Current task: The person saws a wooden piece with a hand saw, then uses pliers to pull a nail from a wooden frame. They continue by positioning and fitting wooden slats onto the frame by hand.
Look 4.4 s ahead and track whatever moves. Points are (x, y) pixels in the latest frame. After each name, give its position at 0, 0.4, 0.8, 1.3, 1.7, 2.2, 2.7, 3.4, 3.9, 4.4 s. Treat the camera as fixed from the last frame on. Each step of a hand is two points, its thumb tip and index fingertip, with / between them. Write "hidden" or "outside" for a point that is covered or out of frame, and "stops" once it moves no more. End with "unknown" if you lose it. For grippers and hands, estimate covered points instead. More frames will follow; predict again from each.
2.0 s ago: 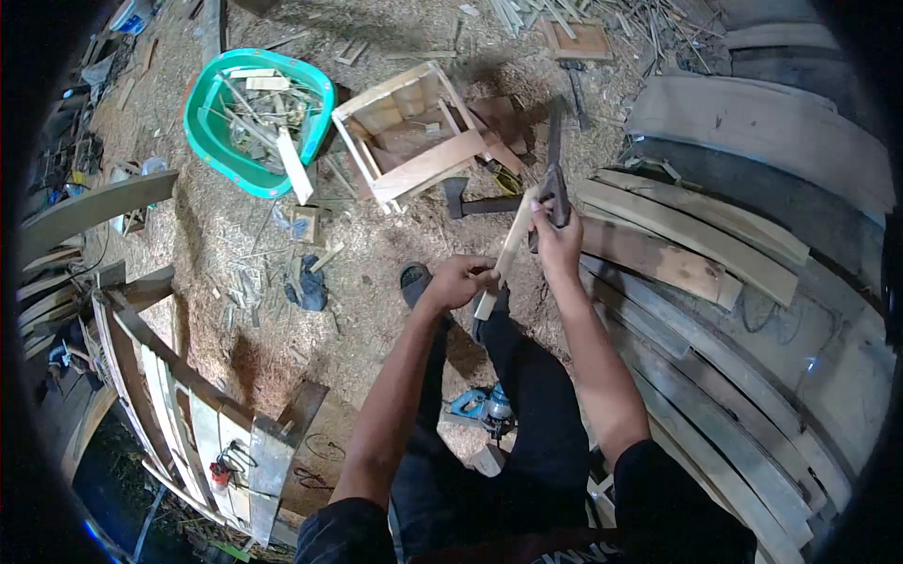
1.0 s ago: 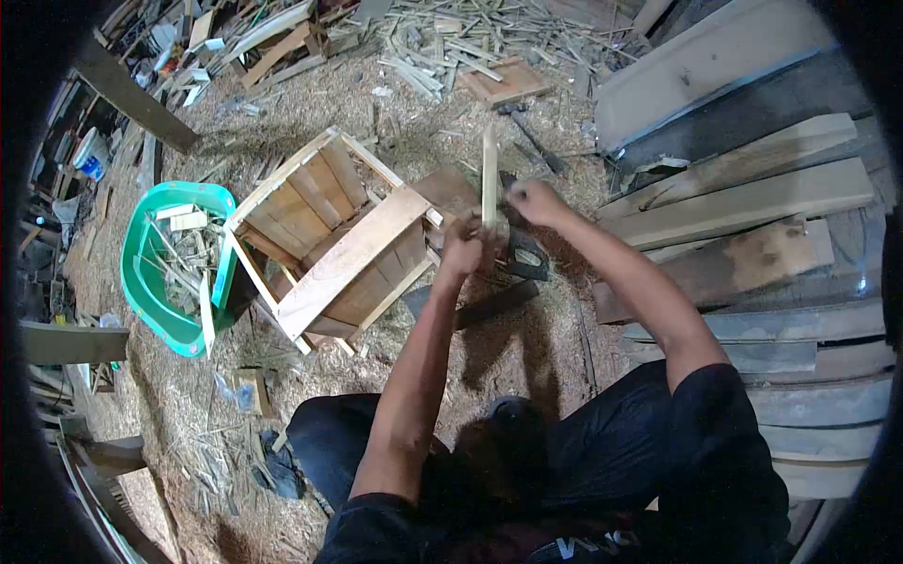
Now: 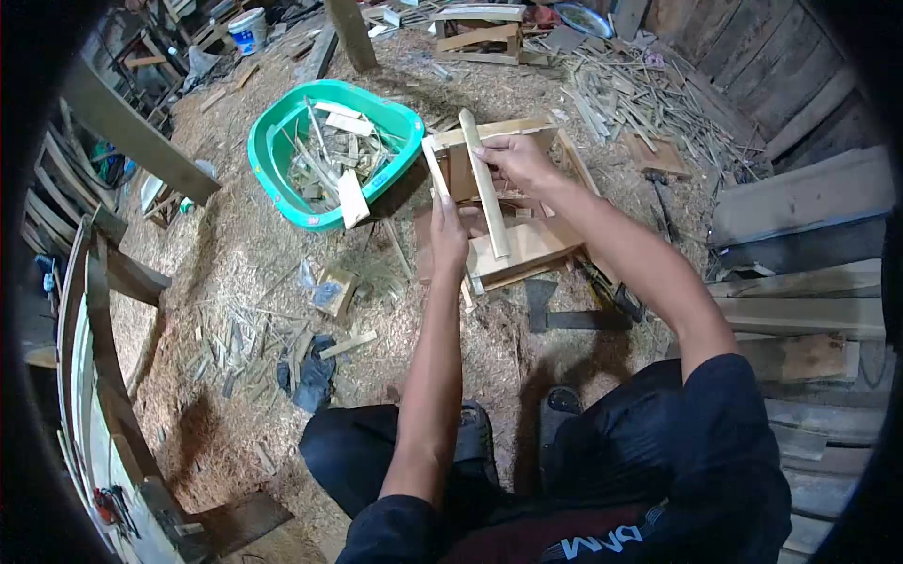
pale wooden slat: (484, 183) (459, 231) (462, 238) (455, 234) (456, 226) (455, 210) (454, 209) (457, 214) (466, 203) (456, 219)
wooden stool frame: (511, 204) (514, 219) (524, 223) (523, 221) (522, 218) (523, 212) stops
left hand: (451, 197)/(460, 191) (441, 232)/(447, 213) (444, 235)/(450, 219) (460, 239)/(445, 217) (462, 231)/(444, 212) (455, 209)/(458, 199) (448, 203)/(464, 204) (443, 214)/(434, 202) (439, 223)/(450, 204) (439, 221)/(455, 207)
right hand: (474, 151)/(469, 154) (449, 194)/(447, 195) (453, 205)/(451, 201) (448, 202)/(447, 203) (448, 200)/(447, 205) (461, 206)/(461, 217) (460, 203)/(462, 216) (457, 212)/(457, 224) (469, 201)/(463, 207) (460, 218)/(458, 227)

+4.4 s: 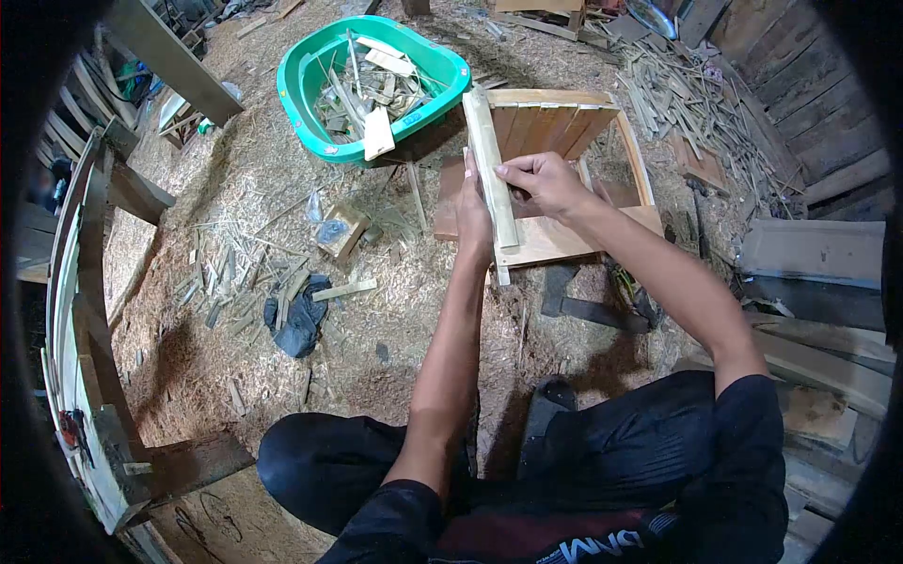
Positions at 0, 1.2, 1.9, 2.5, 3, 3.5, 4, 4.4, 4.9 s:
pale wooden slat: (492, 169) (486, 170) (487, 151) stops
left hand: (472, 168)/(492, 158) (475, 170)/(469, 153) (484, 146)/(477, 135) (483, 142)/(474, 135) (481, 143)/(476, 139) (482, 141)/(490, 153) (481, 144)/(489, 158) (482, 142)/(491, 154) (463, 158)/(466, 157)
right hand: (497, 168)/(492, 179) (491, 171)/(489, 180) (495, 180)/(499, 164) (501, 182)/(495, 170) (503, 181)/(501, 173) (501, 181)/(499, 173) (502, 182)/(499, 174) (506, 173)/(503, 166) (512, 166)/(507, 161)

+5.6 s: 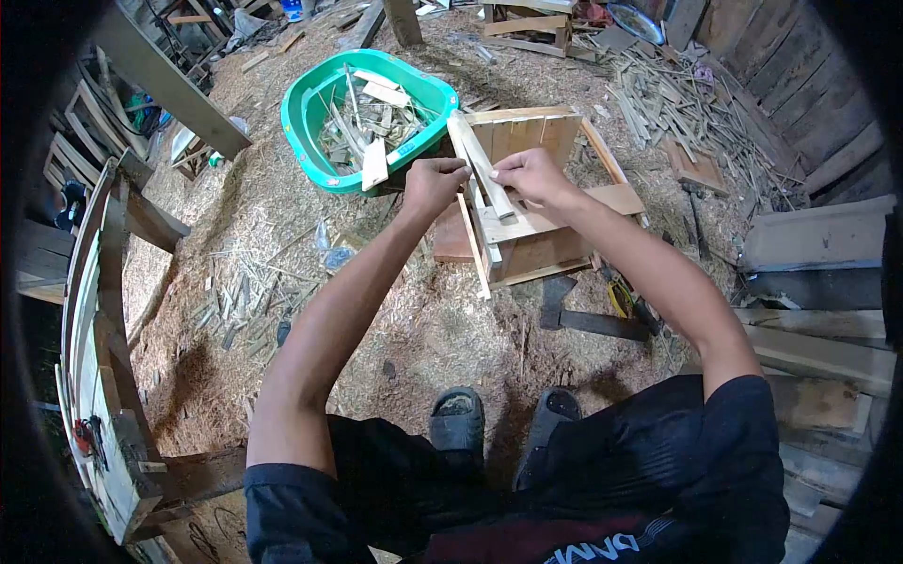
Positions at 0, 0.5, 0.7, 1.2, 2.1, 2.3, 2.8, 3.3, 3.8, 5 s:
left hand: (468, 169)/(462, 164) (475, 171)/(462, 148) (475, 172)/(461, 148) (474, 177)/(457, 145) (473, 182)/(459, 152) stops
right hand: (490, 174)/(489, 178) (489, 179)/(489, 182) (488, 179)/(487, 181) (484, 179)/(485, 185) (485, 181)/(483, 183) (483, 188)/(481, 188) (482, 189)/(480, 185) (479, 187)/(470, 174) stops

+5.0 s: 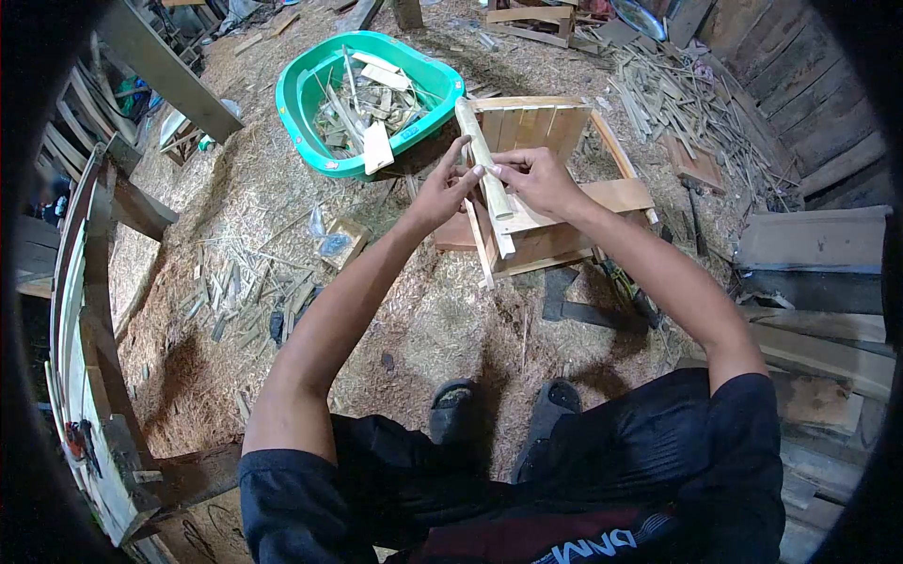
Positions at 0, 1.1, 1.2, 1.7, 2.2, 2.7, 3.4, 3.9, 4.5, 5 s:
pale wooden slat: (484, 159) (485, 161) (485, 158) (483, 155) (493, 154) (495, 158) (497, 157) (491, 160) (523, 127) (533, 125)
wooden stool frame: (553, 186) (553, 186) (553, 186) (553, 186) (553, 186) (553, 186) (553, 186) (553, 186) (550, 189) (536, 206)
left hand: (483, 170)/(469, 139) (475, 158)/(478, 160) (475, 155)/(480, 162) (477, 154)/(481, 166) (488, 151)/(483, 167) (485, 152)/(481, 166) (486, 151)/(487, 163) (486, 148)/(487, 165) (477, 137)/(498, 149) (444, 153)/(469, 161)
right hand: (494, 170)/(486, 162) (493, 168)/(487, 162) (493, 168)/(486, 162) (492, 162)/(487, 152) (498, 161)/(495, 153) (501, 165)/(498, 160) (504, 167)/(501, 164) (492, 168)/(489, 169) (538, 135)/(534, 140) (557, 156)/(559, 152)

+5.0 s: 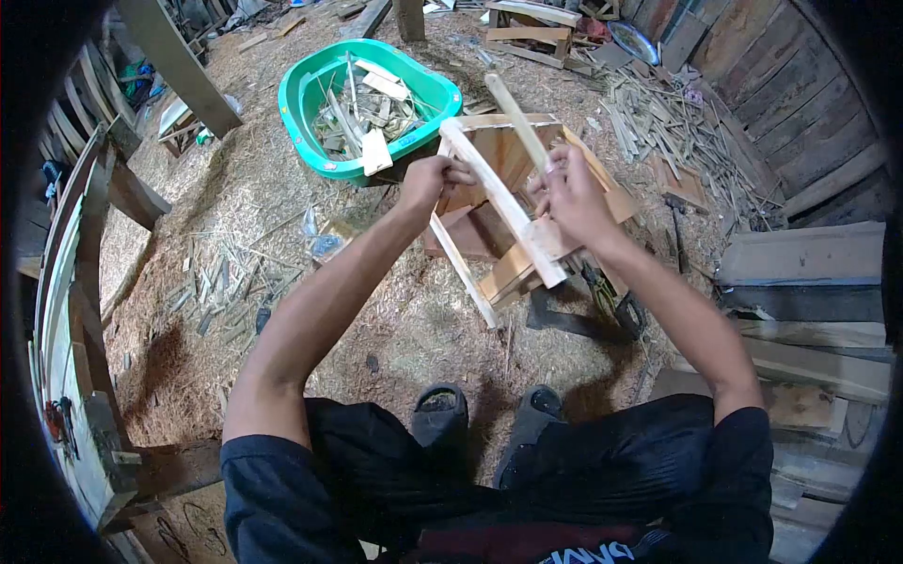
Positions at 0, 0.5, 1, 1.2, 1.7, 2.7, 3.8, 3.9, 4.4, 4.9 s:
pale wooden slat: (528, 137) (528, 120) (594, 96) (616, 133) (555, 148) (502, 188) (593, 172) (632, 177) (635, 320) (648, 327)
wooden stool frame: (525, 214) (535, 204) (541, 182) (534, 198) (527, 208) (523, 206) (522, 202) (531, 203) stops
left hand: (442, 159)/(464, 168) (480, 140)/(512, 138) (449, 144)/(479, 155) (456, 134)/(478, 148) (460, 146)/(480, 161) (462, 148)/(483, 168) (511, 152)/(491, 117) (571, 172)/(564, 152) (599, 327)/(599, 319) (597, 330)/(601, 314)
right hand: (548, 166)/(550, 162) (538, 154)/(557, 132) (601, 135)/(599, 132) (612, 163)/(606, 169) (539, 183)/(551, 152) (497, 187)/(496, 197) (585, 176)/(580, 166) (621, 183)/(619, 170) (625, 331)/(629, 318) (621, 332)/(625, 319)

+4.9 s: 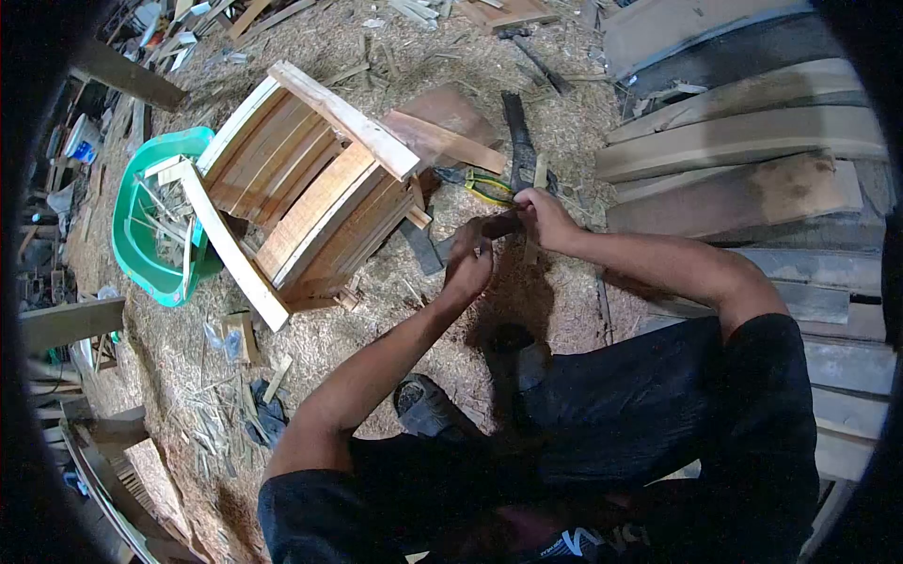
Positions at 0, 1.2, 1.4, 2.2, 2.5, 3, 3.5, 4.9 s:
pale wooden slat: (536, 206) (520, 229) stops
wooden stool frame: (305, 197) (305, 197) (301, 189) (293, 217) (292, 214) (293, 189) stops
yellow and green pliers: (477, 183) (408, 25) (268, 71) (240, 201) (238, 178) (237, 145) (236, 144) (257, 123)
left hand: (489, 238)/(483, 217) (222, 155)/(185, 133) (223, 191)/(187, 187) (237, 254)/(176, 240) (236, 245)/(174, 234) (227, 206)/(183, 196) stops
right hand: (523, 216)/(518, 199) (403, 57)/(407, 69) (270, 85)/(283, 104) (245, 199)/(257, 211) (241, 198)/(260, 203) (262, 146)/(265, 122) (264, 158)/(260, 136) (269, 153)/(284, 139)

